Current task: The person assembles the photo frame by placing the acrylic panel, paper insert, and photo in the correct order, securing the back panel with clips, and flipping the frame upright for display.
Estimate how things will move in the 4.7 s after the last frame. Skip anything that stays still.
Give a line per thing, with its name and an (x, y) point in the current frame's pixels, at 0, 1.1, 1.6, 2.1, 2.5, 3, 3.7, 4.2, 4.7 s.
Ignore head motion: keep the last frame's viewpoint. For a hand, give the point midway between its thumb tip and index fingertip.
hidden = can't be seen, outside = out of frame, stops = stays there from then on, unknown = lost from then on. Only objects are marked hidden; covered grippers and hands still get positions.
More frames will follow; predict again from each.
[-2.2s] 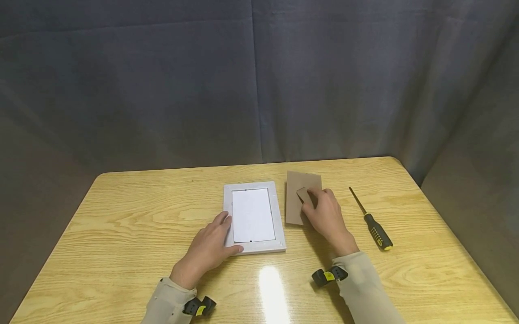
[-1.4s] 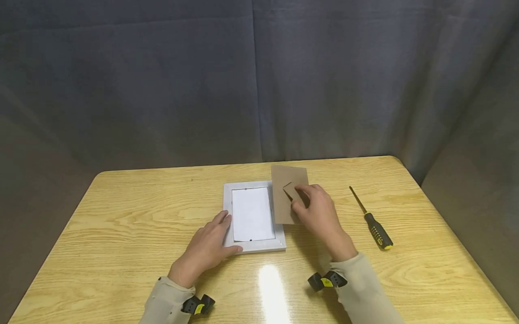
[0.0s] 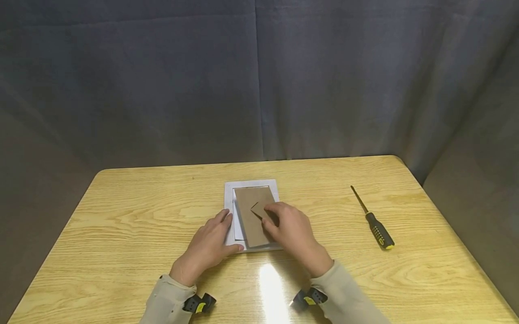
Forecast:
right hand: (265, 211) (256, 212) (255, 211) (256, 211) (257, 210) (257, 207) (255, 205) (255, 206) (254, 209)

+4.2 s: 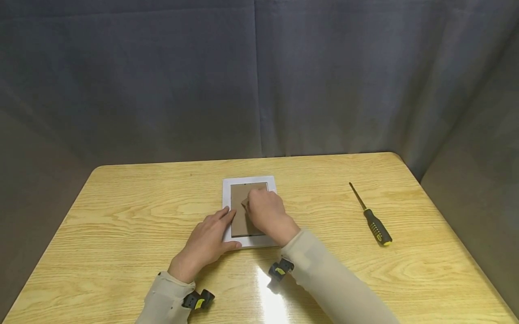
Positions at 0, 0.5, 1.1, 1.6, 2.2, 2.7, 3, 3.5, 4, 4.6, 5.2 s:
right hand: (253, 203) (252, 206) (254, 212) (253, 212) (251, 211) (252, 210) (252, 211) (255, 209) (276, 202) (314, 190) (343, 193)

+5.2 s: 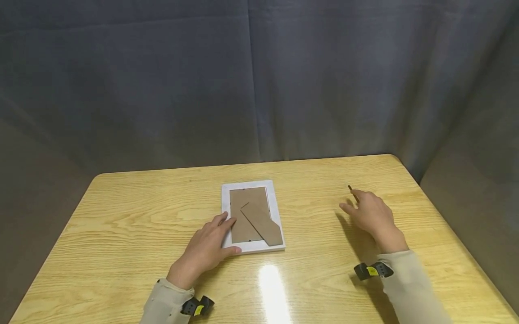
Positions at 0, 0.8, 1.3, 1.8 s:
black and yellow screwdriver: (354, 194) (369, 217) (368, 218) (356, 209)
right hand: (342, 195) (359, 211) (361, 221) (352, 211)

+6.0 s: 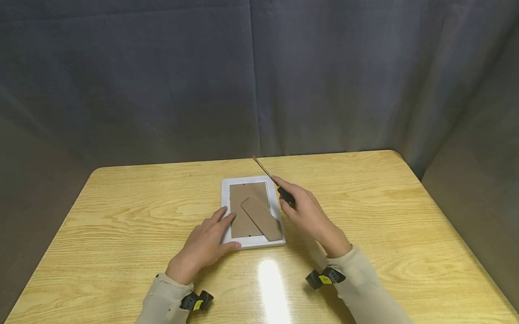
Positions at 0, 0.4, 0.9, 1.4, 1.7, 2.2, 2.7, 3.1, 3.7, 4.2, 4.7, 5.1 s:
brown cardboard back panel with stand: (250, 210) (250, 210) (250, 209) (252, 210) (257, 213) (258, 214) (259, 214) (259, 214) (259, 214) (259, 214) (259, 215) (253, 208)
black and yellow screwdriver: (281, 191) (281, 193) (282, 195) (281, 198) (283, 200) (284, 204) (284, 205) (283, 206) (283, 208) (283, 208) (284, 202) (279, 205)
white photo frame: (251, 212) (251, 212) (252, 211) (254, 212) (258, 215) (259, 215) (260, 216) (260, 216) (260, 216) (260, 216) (261, 216) (256, 210)
right hand: (276, 186) (277, 189) (279, 193) (277, 195) (278, 197) (279, 200) (279, 202) (279, 203) (280, 204) (280, 205) (280, 200) (274, 202)

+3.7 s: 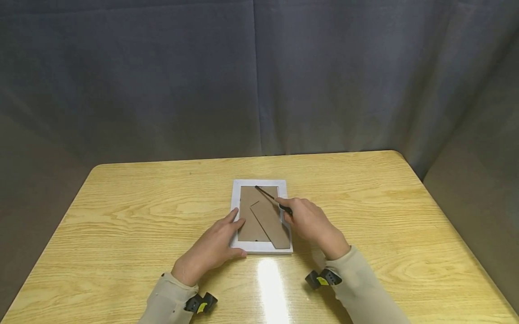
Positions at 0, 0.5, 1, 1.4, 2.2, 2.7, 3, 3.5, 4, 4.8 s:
black and yellow screwdriver: (283, 207) (283, 207) (284, 202) (279, 205) (265, 212) (264, 215) stops
right hand: (280, 203) (280, 204) (280, 199) (275, 201) (263, 208) (261, 212) stops

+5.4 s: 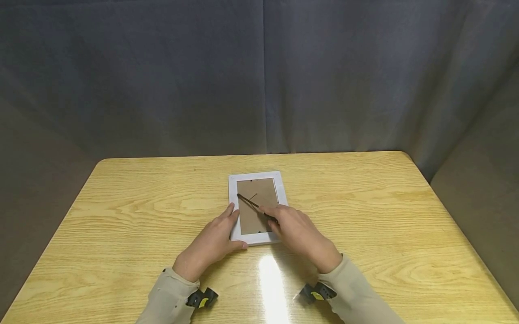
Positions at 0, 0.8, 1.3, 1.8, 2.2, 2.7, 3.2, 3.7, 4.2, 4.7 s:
black and yellow screwdriver: (267, 215) (266, 216) (266, 216) (266, 215) (267, 215) (277, 211) (268, 214) (266, 217) stops

